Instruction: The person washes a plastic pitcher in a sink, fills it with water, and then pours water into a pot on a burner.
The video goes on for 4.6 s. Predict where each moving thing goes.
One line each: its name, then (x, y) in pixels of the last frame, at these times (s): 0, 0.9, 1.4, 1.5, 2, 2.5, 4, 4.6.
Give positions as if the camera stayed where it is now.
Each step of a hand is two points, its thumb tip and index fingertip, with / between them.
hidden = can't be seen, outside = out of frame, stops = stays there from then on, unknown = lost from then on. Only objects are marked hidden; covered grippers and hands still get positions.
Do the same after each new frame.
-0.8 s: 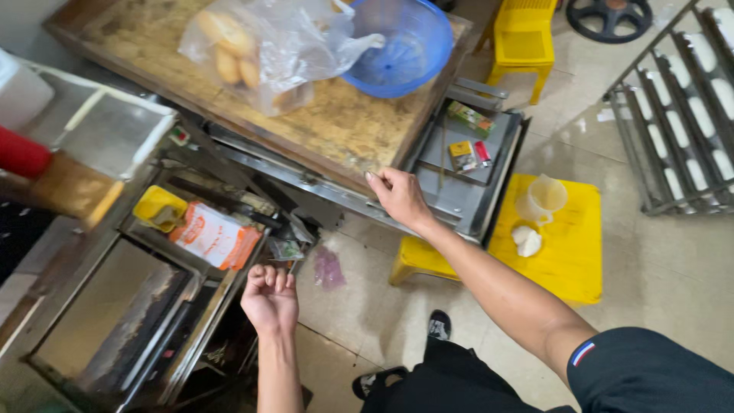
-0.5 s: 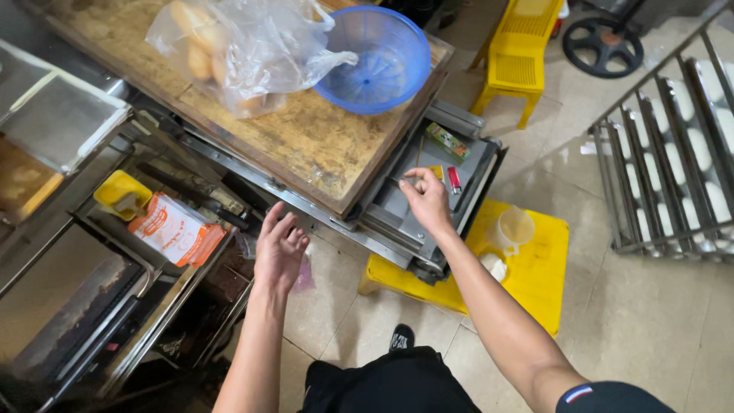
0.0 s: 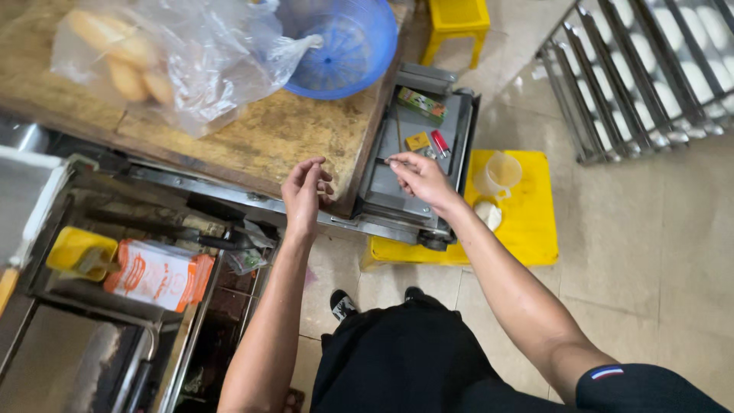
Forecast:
translucent plastic pitcher: (499, 174) (499, 174) (499, 174) (499, 174) (501, 172) (575, 93) outside outside
small thin razor blade: (382, 161) (578, 278) (686, 240) (683, 226) (658, 166) (658, 86) hidden hidden
left hand: (315, 165)/(322, 159) (514, 236)/(509, 209) (516, 234)/(503, 227) (514, 233)/(503, 229) (505, 182)/(504, 193) (570, 115)/(571, 126) outside outside
right hand: (396, 165)/(391, 166) (577, 280)/(581, 299) (682, 243)/(671, 255) (684, 229)/(676, 237) (666, 169)/(654, 171) (669, 80)/(650, 90) outside outside

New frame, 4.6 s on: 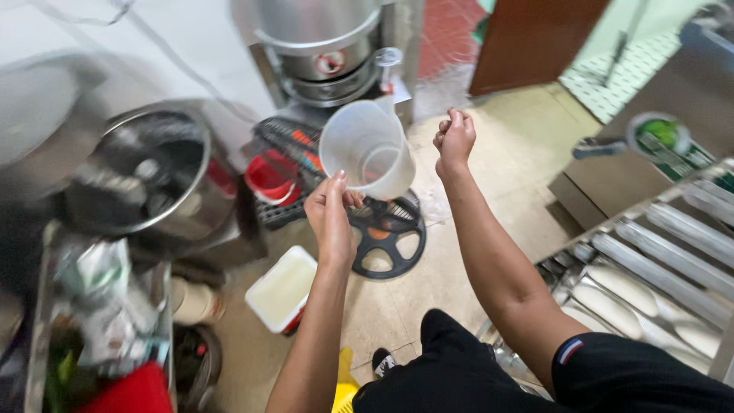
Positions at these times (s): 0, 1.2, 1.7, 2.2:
translucent plastic pitcher: (367, 149) outside outside outside
left hand: (341, 174)/(347, 198) outside outside outside
right hand: (452, 111)/(449, 113) outside outside outside

